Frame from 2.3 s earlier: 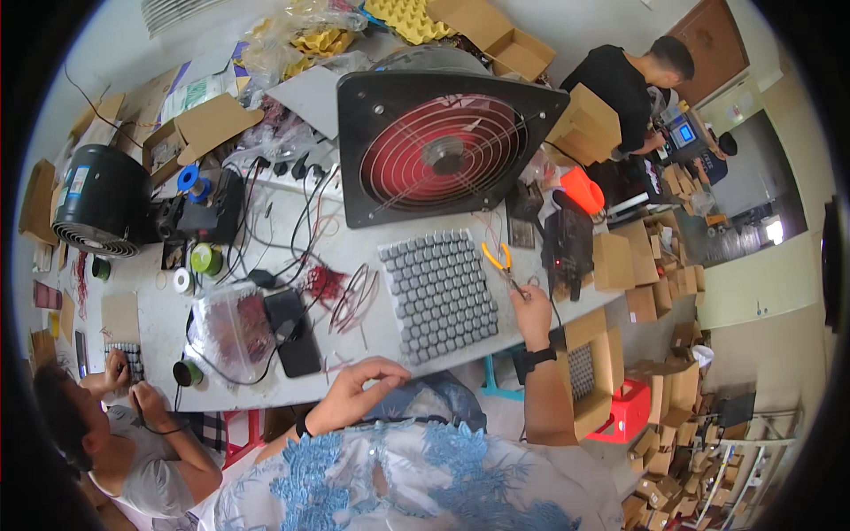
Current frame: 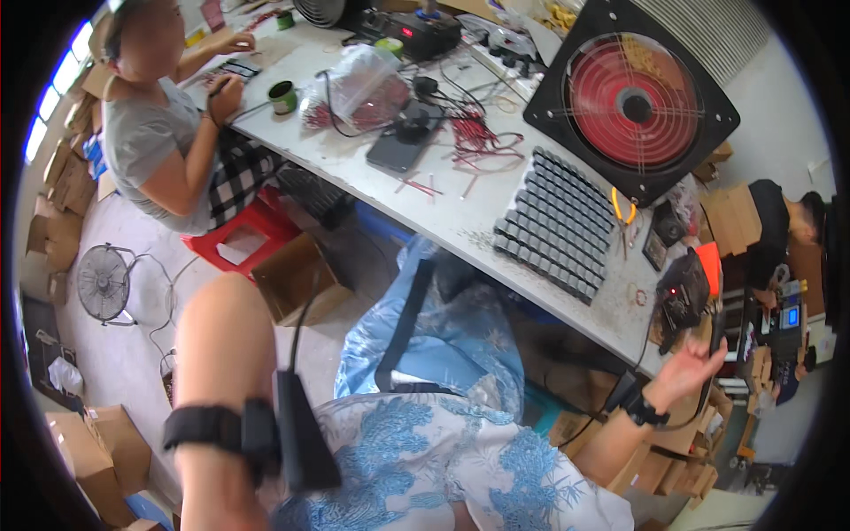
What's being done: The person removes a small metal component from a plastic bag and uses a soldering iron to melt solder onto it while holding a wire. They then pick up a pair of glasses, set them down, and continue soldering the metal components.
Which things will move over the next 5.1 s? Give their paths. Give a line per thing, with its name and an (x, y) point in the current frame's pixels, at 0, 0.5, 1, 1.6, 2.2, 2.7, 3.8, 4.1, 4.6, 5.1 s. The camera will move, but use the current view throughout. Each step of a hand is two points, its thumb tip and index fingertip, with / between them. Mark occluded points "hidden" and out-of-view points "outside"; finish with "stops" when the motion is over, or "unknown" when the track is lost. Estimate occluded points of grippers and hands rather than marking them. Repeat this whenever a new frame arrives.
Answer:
black soldering iron: (715, 342) (693, 350) (693, 325) (683, 345) (686, 419) (640, 387) (648, 393) (674, 372) (665, 388) (651, 386)
thin solder wire: hidden hidden hidden hidden (327, 232) (611, 387) (622, 353) (628, 327) (654, 269) (644, 289)
right hand: (722, 356)/(720, 340) (691, 369)/(697, 354) (697, 329)/(704, 313) (684, 339)/(692, 327) (680, 414)/(691, 412) (610, 391)/(623, 388) (632, 389)/(641, 387) (650, 373)/(661, 374) (654, 395)/(668, 391) (644, 398)/(655, 393)

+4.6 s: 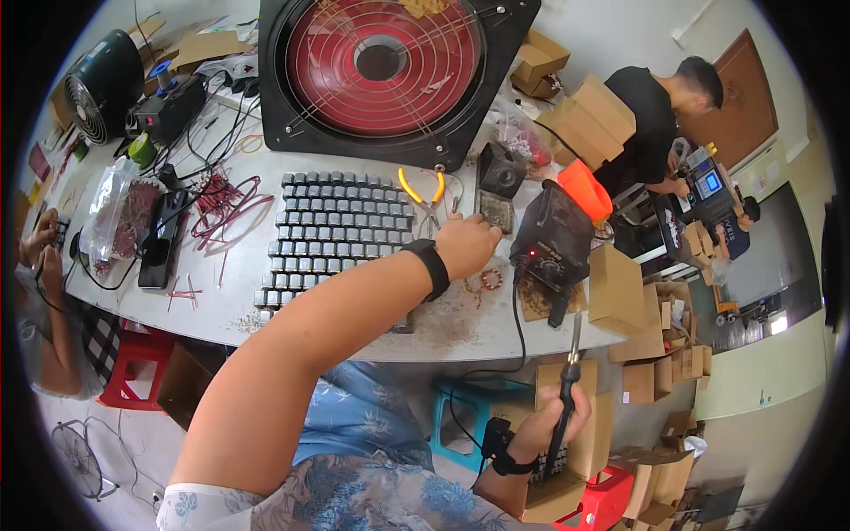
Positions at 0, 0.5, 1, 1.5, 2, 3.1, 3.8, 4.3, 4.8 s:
black soldering iron: (568, 382) (550, 383) (526, 391) (518, 397) (518, 396) (518, 396) (559, 390) (582, 379) (526, 373)
thin solder wire: (505, 235) (488, 274) (462, 331) (474, 337) (478, 340) (480, 335) (481, 384) (464, 381) (462, 383)
red-framed glasses: (236, 214) (236, 214) (236, 214) (236, 214) (236, 214) (236, 214) (236, 214) (242, 202) (422, 417)
black soldering iron stand with sponge tray: (498, 186) (492, 198) (484, 207) stops
left hand: (479, 249)/(485, 241) (487, 264)/(490, 259) (451, 339)/(450, 332) (462, 347)/(460, 343) (467, 350)/(468, 344) (469, 344)/(470, 337) (431, 396)/(436, 366) (223, 236)/(222, 232) (374, 423)/(399, 405)
right hand: (554, 399)/(575, 383) (544, 402)/(560, 387) (520, 405)/(533, 397) (518, 410)/(528, 399) (516, 411)/(528, 398) (517, 411)/(529, 397) (554, 390)/(567, 376) (569, 391)/(595, 368) (478, 390)/(527, 372)

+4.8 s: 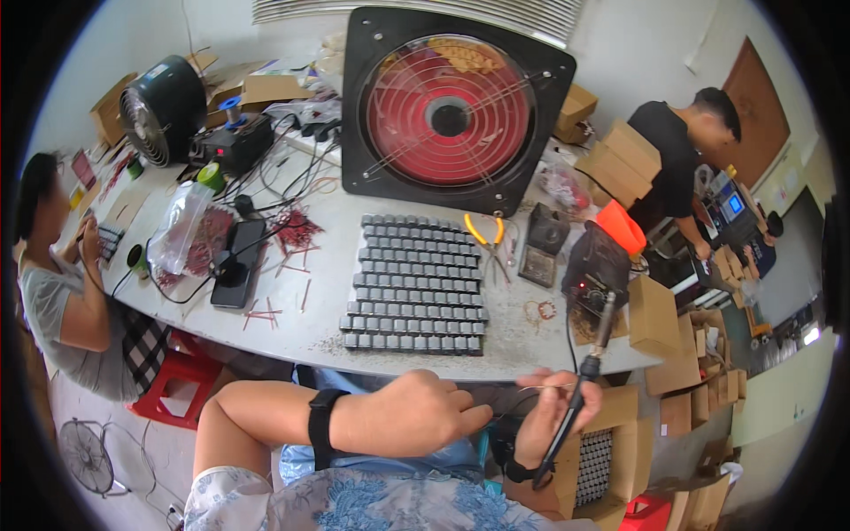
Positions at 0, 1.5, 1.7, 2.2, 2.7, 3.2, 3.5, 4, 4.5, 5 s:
black soldering iron: (586, 376) (636, 392) (625, 394) (625, 393) (625, 392) (564, 385) (573, 396) (581, 413) stops
thin solder wire: (534, 388) (520, 494) (482, 497) (485, 506) (507, 449) (524, 393) (512, 366) (528, 359) (533, 366) (536, 365)
red-framed glasses: (502, 417) (451, 444) (447, 456) hidden hidden hidden hidden hidden hidden hidden
left hand: (459, 425)/(482, 408) (371, 471)/(379, 445) (357, 485)/(363, 458) outside outside (510, 401)/(520, 381) (507, 372)/(507, 369) (521, 370)/(517, 363) (524, 376)/(523, 369) (527, 376)/(527, 368)
right hand: (547, 393)/(586, 375) (618, 438)/(651, 400) (622, 444)/(648, 405) (710, 471)/(735, 440) (593, 406)/(633, 397) (528, 399)/(570, 387) (578, 434)/(580, 405) (597, 426)/(592, 408) (588, 428)/(586, 409) (588, 429)/(587, 409)

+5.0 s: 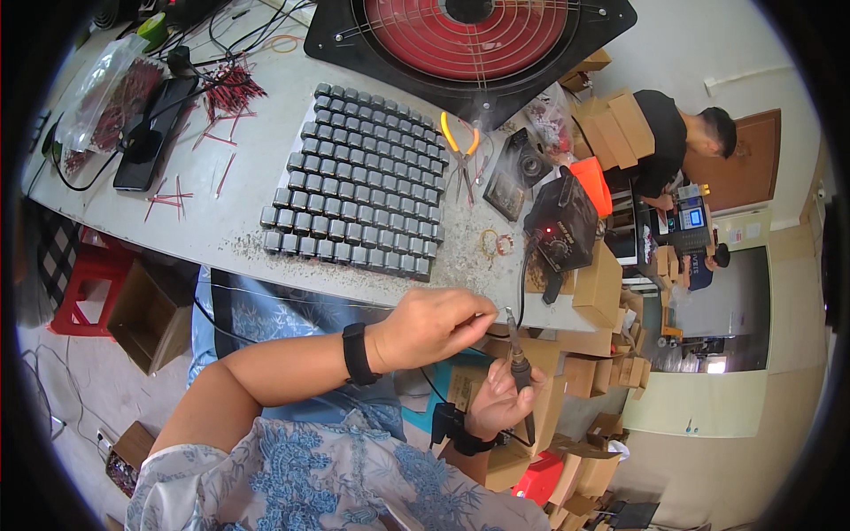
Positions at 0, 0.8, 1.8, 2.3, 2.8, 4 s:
black soldering iron: (521, 370) (520, 371) (537, 338) (508, 336) (548, 356) (562, 335)
thin solder wire: (498, 312) (501, 314) (496, 334) (479, 340) (484, 297) hidden
left hand: (484, 322)/(487, 314) (487, 321)/(490, 314) (478, 338)/(490, 325) (457, 351)/(464, 341) (480, 301)/(482, 293) (491, 220)/(497, 213)
right hand: (532, 390)/(534, 368) (529, 392)/(533, 371) (503, 349)/(534, 341) (484, 349)/(501, 343) (562, 371)/(559, 351) (553, 350)/(566, 335)

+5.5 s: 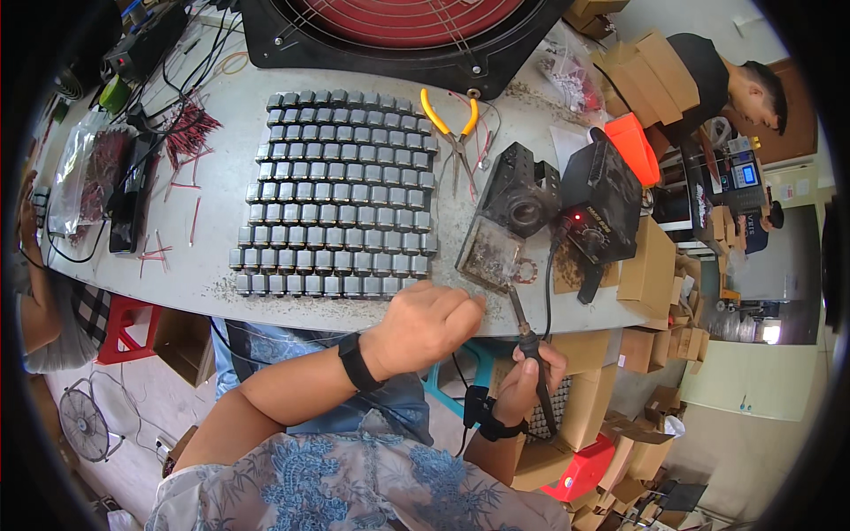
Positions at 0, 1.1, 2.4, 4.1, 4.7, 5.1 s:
black soldering iron: (531, 348) (526, 349) (525, 347) (545, 337) stops
left hand: (469, 317)/(480, 307) (469, 305)/(481, 296) (472, 297)/(482, 290) (483, 309)/(495, 299) (482, 302)/(493, 292) (464, 322)/(483, 304)
right hand: (532, 362)/(541, 353) (525, 365)/(538, 354) (520, 368)/(535, 359) (566, 350)/(552, 340) (564, 350)/(548, 337) (552, 358)/(551, 335)

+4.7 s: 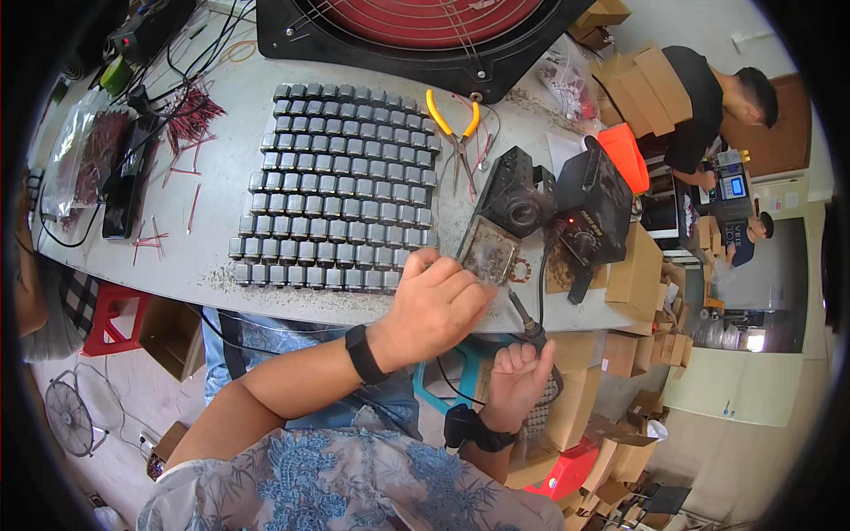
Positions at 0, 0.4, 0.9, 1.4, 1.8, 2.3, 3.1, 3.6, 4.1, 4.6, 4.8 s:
black soldering iron: (534, 333) (533, 338) (536, 338) (537, 336) (537, 335) (536, 333) (536, 332) (536, 331) (534, 332) (535, 331) (552, 315)
left hand: (479, 298)/(491, 289) (461, 317)/(481, 300) (470, 307)/(485, 293) (473, 306)/(493, 291) (473, 305)/(493, 290) (473, 303)/(493, 288) (480, 303)/(492, 290) (478, 296)/(488, 280) (473, 303)/(491, 286) (474, 299)/(491, 281) (475, 296)/(485, 280)

